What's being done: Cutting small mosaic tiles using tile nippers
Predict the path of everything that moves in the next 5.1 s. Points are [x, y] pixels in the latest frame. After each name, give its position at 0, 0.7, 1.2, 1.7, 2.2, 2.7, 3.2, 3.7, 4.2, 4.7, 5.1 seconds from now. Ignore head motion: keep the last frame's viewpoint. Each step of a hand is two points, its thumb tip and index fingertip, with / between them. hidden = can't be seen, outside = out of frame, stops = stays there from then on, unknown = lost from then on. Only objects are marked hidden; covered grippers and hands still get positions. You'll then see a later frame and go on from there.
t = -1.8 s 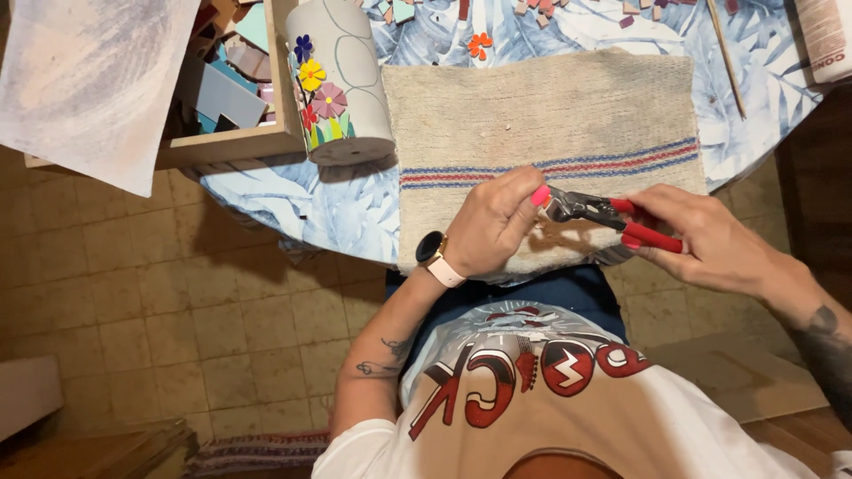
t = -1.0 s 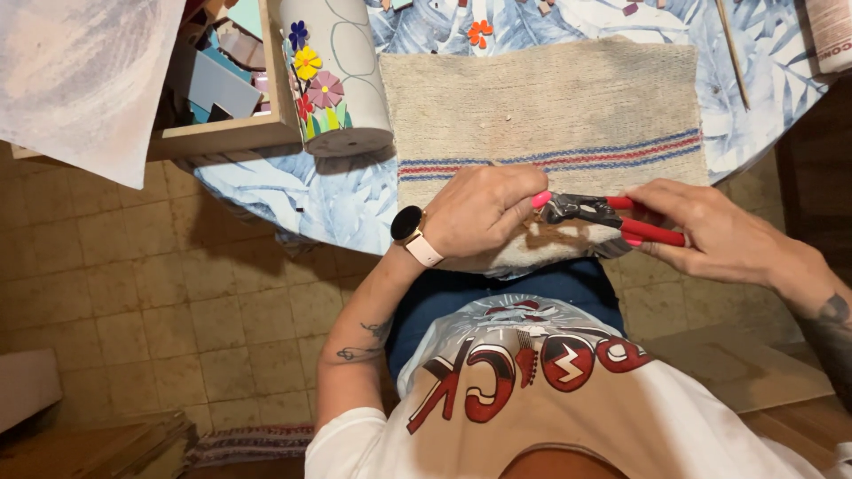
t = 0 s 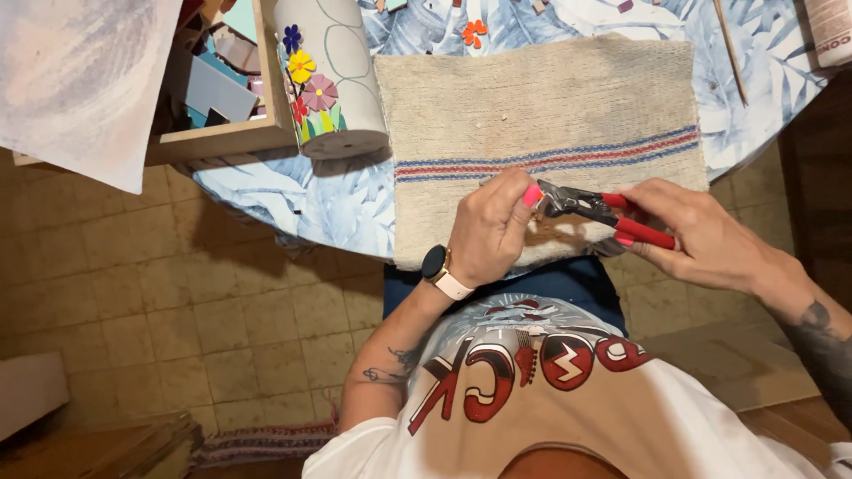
right hand: [630, 242]/[617, 195] [640, 238]/[625, 201] [640, 237]/[619, 196] [649, 237]/[623, 194] [646, 244]/[616, 194] [638, 243]/[611, 200] [636, 238]/[615, 194] [634, 237]/[612, 194] [646, 236]/[625, 205] [642, 242]/[617, 195] [636, 241]/[613, 204]

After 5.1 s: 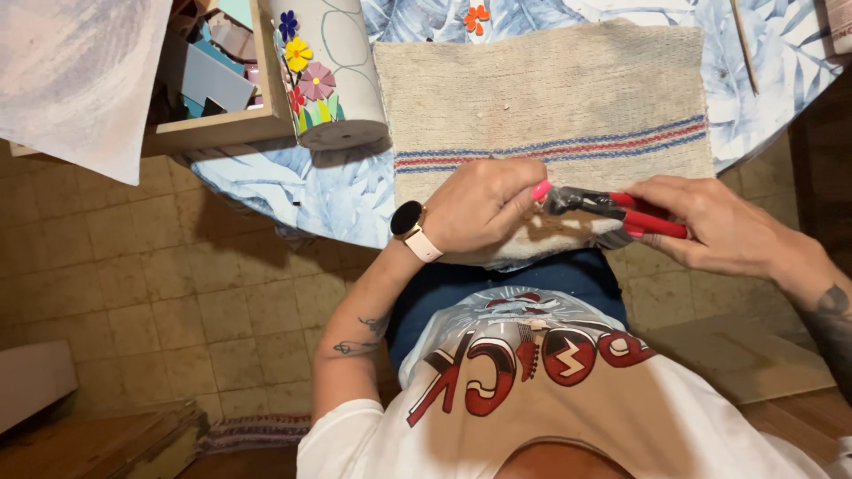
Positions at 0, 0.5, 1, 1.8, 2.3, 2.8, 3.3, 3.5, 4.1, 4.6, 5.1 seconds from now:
red-handled tile nippers: [610, 205] [603, 208] [610, 209] [628, 179] [669, 153] [669, 160] [649, 171] [654, 152] [598, 197] stops
small orange tile piece: [546, 198] hidden hidden [548, 197] [562, 201] [563, 204] [559, 206] [550, 192] hidden hidden hidden
left hand: [543, 188]/[524, 200] [535, 199]/[517, 204] [536, 190]/[523, 198] [548, 185]/[523, 201] [564, 184]/[558, 212] [575, 186]/[573, 219] [558, 192]/[557, 224] [545, 181]/[534, 211] [524, 184]/[522, 188] [526, 188]/[517, 199] [527, 192]/[519, 196]
right hand: [640, 233]/[617, 195] [636, 237]/[608, 196] [634, 238]/[610, 198] [611, 225]/[617, 193] [558, 208]/[586, 172] [558, 212]/[590, 175] [553, 214]/[585, 168] [591, 201]/[598, 168] [619, 225]/[608, 190] [626, 228]/[608, 184] [631, 227]/[608, 179]

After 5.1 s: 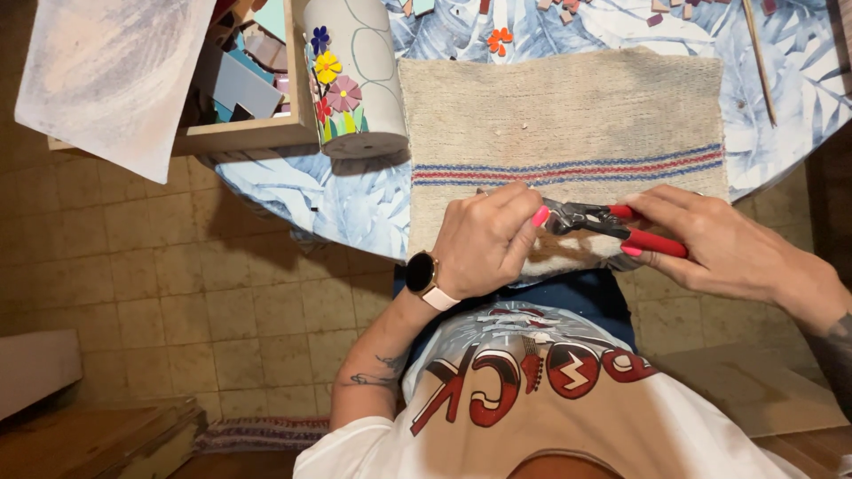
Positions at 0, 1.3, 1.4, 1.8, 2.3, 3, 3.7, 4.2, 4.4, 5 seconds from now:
red-handled tile nippers: [611, 222] [604, 228] [605, 227] [608, 230] [610, 226] [614, 226] [642, 177] stops
small orange tile piece: hidden hidden hidden hidden hidden hidden hidden hidden [577, 200] [564, 182]
left hand: [539, 214]/[531, 218] [545, 212]/[540, 230] [548, 212]/[542, 230] [549, 214]/[542, 233] [558, 215]/[540, 226] [564, 214]/[547, 223] [559, 197]/[543, 222] [567, 190]/[558, 218] [573, 186]/[572, 209] [562, 199]/[564, 191]
right hand: [640, 253]/[619, 204] [639, 256]/[620, 220] [638, 257]/[621, 221] [645, 251]/[633, 238] [638, 260]/[622, 220] [640, 255]/[631, 223] [638, 220]/[673, 171] [630, 199]/[639, 167] [577, 211]/[573, 190] [564, 187]/[562, 177]

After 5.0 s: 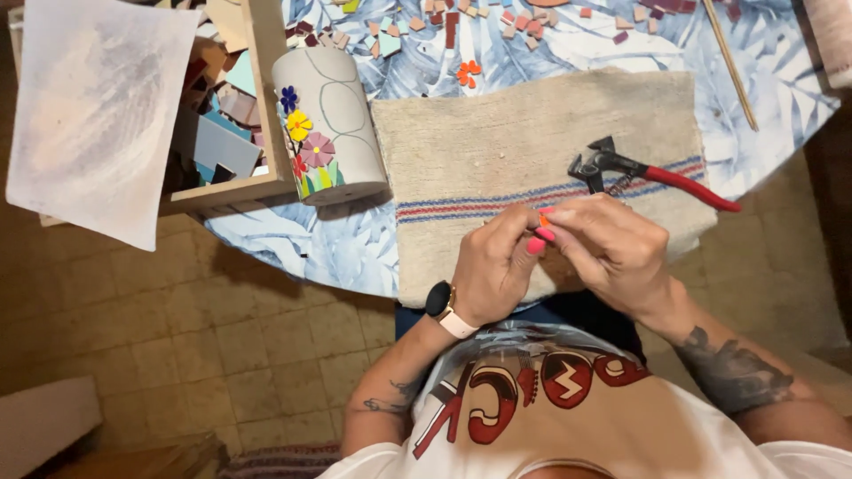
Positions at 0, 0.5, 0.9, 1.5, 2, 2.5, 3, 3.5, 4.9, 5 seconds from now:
small orange tile piece: [543, 221] [487, 80] [490, 76] [474, 72] [473, 70] [470, 68] stops
left hand: [541, 242]/[546, 227] [479, 193]/[467, 190] [478, 192]/[470, 190] [473, 188]/[466, 191] [477, 189]/[467, 196] [475, 186]/[465, 197] [477, 185]/[464, 199] [477, 187]/[462, 200] [477, 188]/[466, 198] [481, 190]/[468, 193]
right hand: [544, 224]/[541, 215] [493, 82]/[498, 77] [499, 87]/[500, 63] [482, 81]/[486, 65] [479, 76]/[484, 64] [478, 78]/[483, 73] [483, 85]/[477, 74] [484, 86]/[477, 75] [471, 70]/[472, 60] [470, 69]/[474, 60]

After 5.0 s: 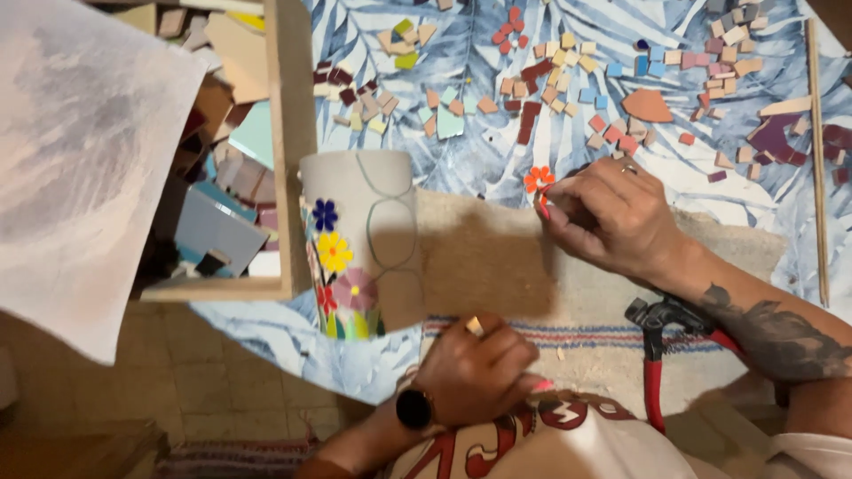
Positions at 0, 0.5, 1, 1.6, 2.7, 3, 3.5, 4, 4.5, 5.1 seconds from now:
red-handled tile nippers: [679, 335] [679, 335] [679, 335] [679, 335] [818, 291] [738, 380] [649, 393] [649, 407] [646, 407] [658, 417]
small orange tile piece: [543, 198] [616, 438] outside hidden outside outside outside outside outside hidden
left hand: [548, 374]/[525, 360] [616, 456]/[583, 433] outside outside outside outside outside outside outside outside
right hand: [549, 202]/[556, 192] [627, 447]/[643, 433] outside outside [810, 343]/[792, 341] [731, 435]/[766, 434] [665, 435]/[674, 389] [663, 452]/[654, 420] [661, 452]/[651, 415] [683, 460]/[663, 423]

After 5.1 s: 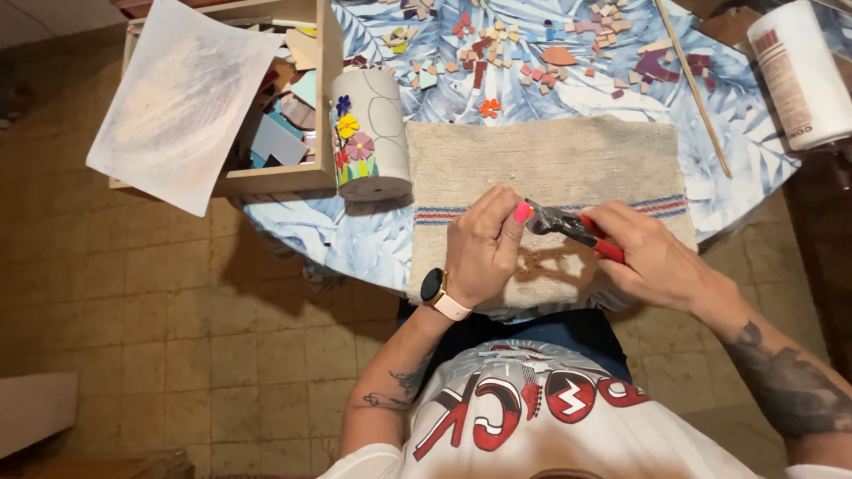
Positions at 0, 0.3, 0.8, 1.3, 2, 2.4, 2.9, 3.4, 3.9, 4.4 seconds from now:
red-handled tile nippers: [580, 230] [579, 234] [586, 239] [587, 239] [587, 243] [587, 245] [594, 247] [603, 248] stops
left hand: [523, 208]/[519, 224] [522, 210]/[517, 225] [525, 221]/[512, 232] [524, 219]/[516, 237] [529, 221]/[517, 239] [529, 221]/[516, 240] [531, 226]/[521, 244] [538, 237]/[525, 243] stops
right hand: [602, 256]/[580, 228] [594, 261]/[576, 234] [608, 264]/[594, 242] [608, 268]/[589, 240] [602, 270]/[589, 245] [603, 271]/[590, 246] [617, 275]/[598, 249] [636, 278]/[602, 237] stops

